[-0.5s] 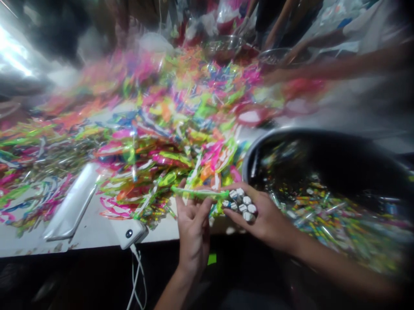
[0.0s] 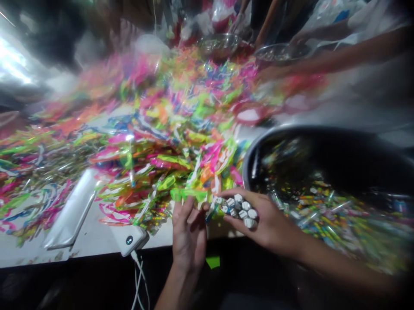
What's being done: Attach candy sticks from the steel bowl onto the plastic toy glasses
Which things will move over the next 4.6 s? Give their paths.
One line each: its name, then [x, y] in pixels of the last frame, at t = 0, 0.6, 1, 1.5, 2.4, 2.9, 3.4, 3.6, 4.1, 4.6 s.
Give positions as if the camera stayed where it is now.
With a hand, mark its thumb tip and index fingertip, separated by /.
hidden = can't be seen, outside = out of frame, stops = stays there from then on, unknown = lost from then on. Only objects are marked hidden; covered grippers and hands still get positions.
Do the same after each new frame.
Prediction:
green plastic toy glasses: [190, 195] [180, 216] [177, 215] [184, 219] [185, 210] [111, 97] hidden hidden hidden hidden
blue plastic toy glasses: [210, 215] [210, 215] [210, 215] [210, 215] [210, 215] [210, 215] [201, 212] [198, 211] [191, 209] [182, 220]
left hand: [194, 196]/[190, 198] [211, 210]/[199, 211] [210, 210]/[197, 211] [216, 209]/[204, 211] [214, 202]/[207, 206] [137, 102]/[139, 109] [217, 217]/[217, 201] [212, 217]/[215, 204] [183, 199]/[180, 194] [177, 199]/[183, 198]
right hand: [226, 219]/[219, 195] [226, 218]/[217, 197] [225, 221]/[216, 198] [227, 216]/[220, 197] [228, 215]/[224, 199] [223, 212]/[217, 198] [225, 216]/[221, 201] [225, 216]/[221, 200] [225, 216]/[223, 200] [225, 215]/[225, 201]

